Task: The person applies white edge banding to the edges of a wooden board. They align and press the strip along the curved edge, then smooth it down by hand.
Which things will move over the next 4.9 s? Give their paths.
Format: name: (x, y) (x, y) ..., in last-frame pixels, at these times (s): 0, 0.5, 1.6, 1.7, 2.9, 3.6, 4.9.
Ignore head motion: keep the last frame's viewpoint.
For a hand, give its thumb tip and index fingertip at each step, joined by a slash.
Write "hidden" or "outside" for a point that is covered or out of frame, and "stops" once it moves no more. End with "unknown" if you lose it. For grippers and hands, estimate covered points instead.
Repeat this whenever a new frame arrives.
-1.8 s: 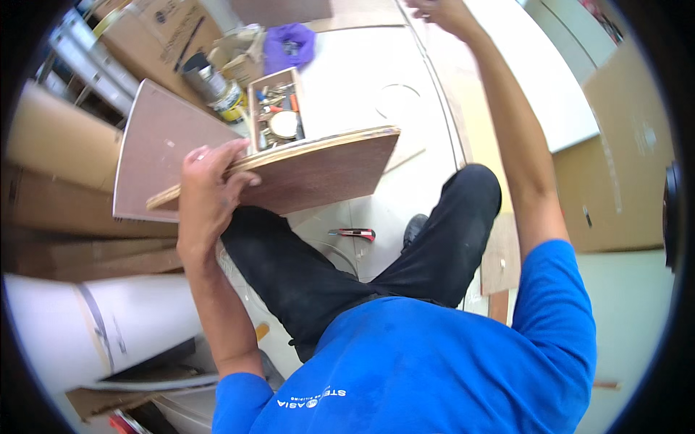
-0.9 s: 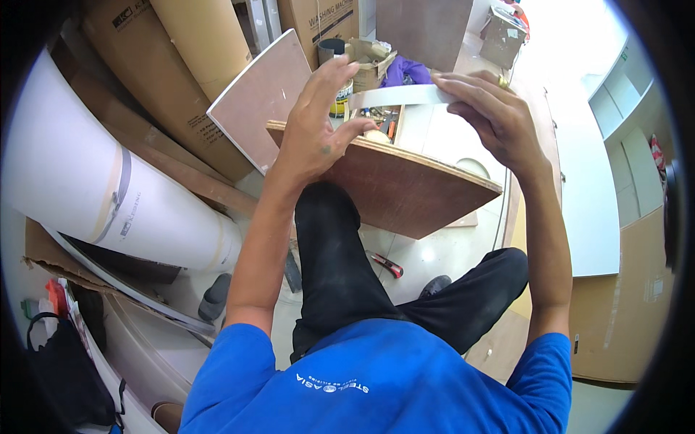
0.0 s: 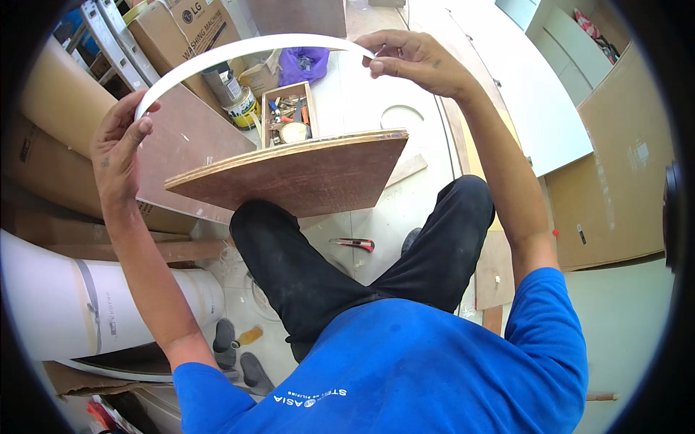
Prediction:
white edge banding strip: (255, 44) (291, 85) (249, 72) (249, 72) (246, 56) (253, 49) (305, 55)
left hand: (150, 120)/(144, 92) (172, 131)/(169, 102) (197, 112)/(190, 92) (196, 113)/(189, 93) (177, 110)/(167, 91) (178, 108)/(167, 81) (161, 122)/(159, 87)
right hand: (368, 68)/(354, 50) (404, 133)/(394, 86) (416, 151)/(411, 140) (417, 154)/(410, 143) (412, 170)/(400, 141) (418, 154)/(409, 128) (419, 127)/(413, 91)

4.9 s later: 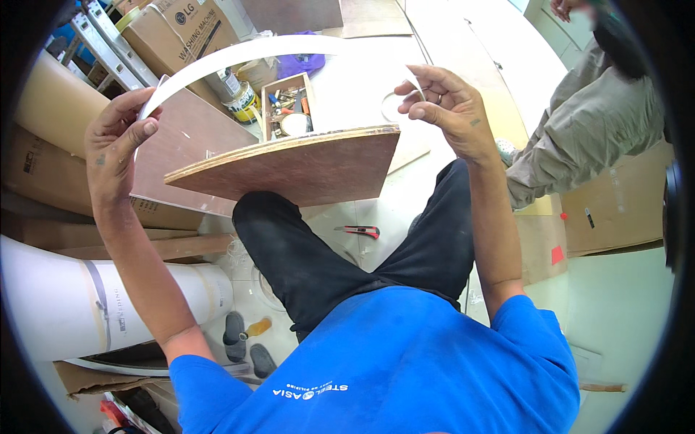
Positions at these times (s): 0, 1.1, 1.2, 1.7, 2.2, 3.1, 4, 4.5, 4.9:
white edge banding strip: (288, 44) (270, 60) (281, 85) (276, 84) (323, 63) (249, 124) (286, 148) (291, 147) (286, 151)
left hand: (155, 121)/(152, 88) (181, 128)/(183, 104) (169, 149)/(176, 124) (134, 166)/(136, 144) (143, 155)/(145, 135) (151, 180)/(152, 160) (157, 194)/(163, 173) stops
right hand: (409, 107)/(401, 72) (455, 69)/(451, 46) (445, 87)/(442, 65) (407, 114)/(414, 87) (459, 97)/(464, 82) (397, 112)/(391, 88) (384, 149)/(403, 95) (386, 148)/(401, 100) (377, 151)/(385, 135)

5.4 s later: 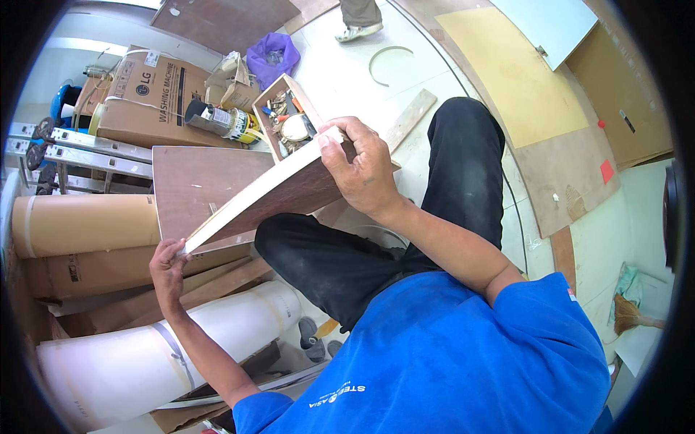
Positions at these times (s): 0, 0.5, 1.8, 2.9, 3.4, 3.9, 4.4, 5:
left hand: (187, 258)/(184, 241) (188, 258)/(184, 241) (192, 265)/(188, 248) (191, 247)/(188, 230) (191, 250)/(186, 235) (191, 249)/(187, 234) (193, 250)/(188, 232) (198, 245)/(195, 229)
right hand: (322, 143)/(325, 132) (326, 142)/(321, 124) (336, 145)/(350, 142) (330, 134)/(338, 102) (312, 142)/(331, 111) (318, 150)/(353, 116) (329, 144)/(354, 124) (330, 155)/(331, 141)

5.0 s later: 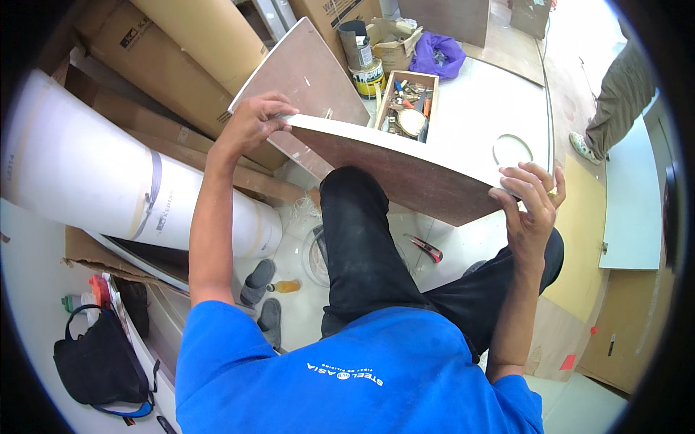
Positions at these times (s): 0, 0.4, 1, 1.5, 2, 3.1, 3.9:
brown plywood board with white face: (396, 174) (396, 173) (394, 170) (395, 170) (400, 162) (430, 161) (429, 166)
white edge banding strip: (396, 142) (395, 140) (393, 140) (398, 151) (402, 161) (418, 176) (416, 185)
left hand: (283, 127)/(296, 113) (289, 126)/(298, 112) (287, 125)/(300, 110) (286, 132)/(295, 114) (313, 131)/(315, 125) (380, 182)/(376, 151) (378, 170)/(379, 153)
right hand: (491, 190)/(503, 183) (495, 188)/(506, 182) (496, 189)/(508, 184) (490, 202)/(506, 193) (487, 210)/(506, 205) (488, 230)/(513, 215) (478, 246)/(504, 231)

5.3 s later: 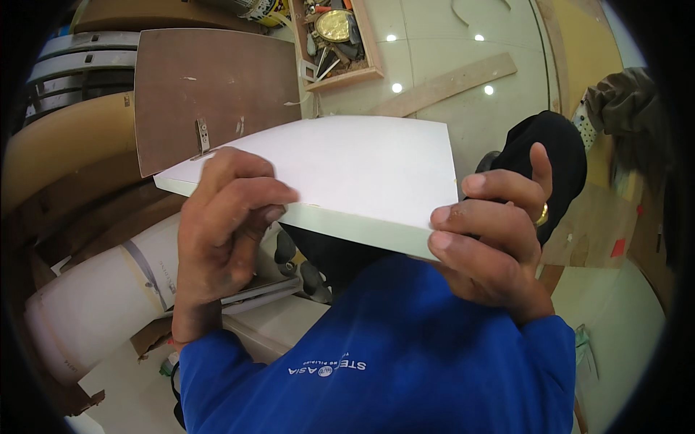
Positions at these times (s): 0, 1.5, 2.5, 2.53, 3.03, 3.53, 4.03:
brown plywood board with white face: (347, 168) (278, 137) (298, 114) (297, 116) (267, 136) (262, 143) (274, 135)
white edge banding strip: (320, 220) (224, 96) (259, 61) (258, 63) (228, 90) (223, 100) (234, 83)
left hand: (287, 219)/(287, 196) (220, 148)/(199, 122) (153, 157)/(156, 141) (156, 148)/(163, 130) (168, 119)/(177, 115) (159, 130)/(171, 125) (215, 104)/(208, 90)
right hand: (412, 237)/(439, 244) (457, 61)/(429, 58) (481, 57)/(422, 24) (480, 60)/(421, 28) (449, 63)/(381, 33) (355, 72)/(323, 49) (358, 47)/(328, 27)

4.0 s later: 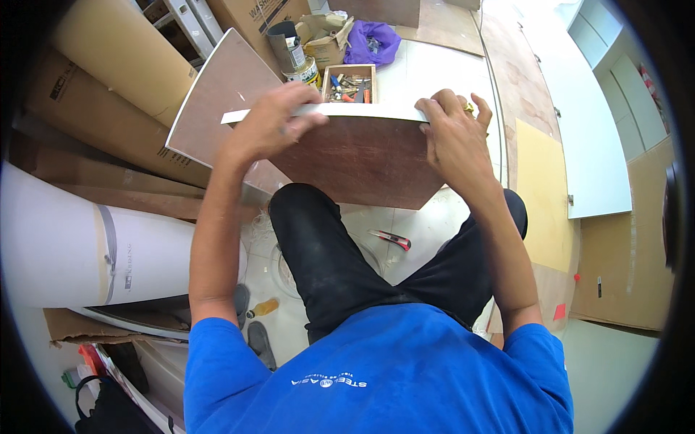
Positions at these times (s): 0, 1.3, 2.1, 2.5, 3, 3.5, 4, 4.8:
brown plywood board with white face: (353, 157) (399, 160) (401, 155) (423, 168) (436, 171) (370, 157) (351, 159) (343, 139)
white edge banding strip: (347, 110) (389, 113) (387, 109) (389, 111) (382, 113) (311, 78) (275, 97) hidden
left hand: (317, 115)/(314, 104) (384, 123)/(384, 104) (384, 108)/(384, 99) (446, 136)/(454, 114) (436, 122)/(447, 103) (321, 95)/(317, 72) (287, 110)/(281, 87) (177, 67)/(181, 60)
right hand: (432, 125)/(422, 108) (465, 145)/(497, 112) (459, 132)/(511, 113) (439, 152)/(457, 125) (448, 183)/(464, 145) (431, 191)/(436, 153) (429, 194)/(430, 160) (444, 115)/(441, 74)

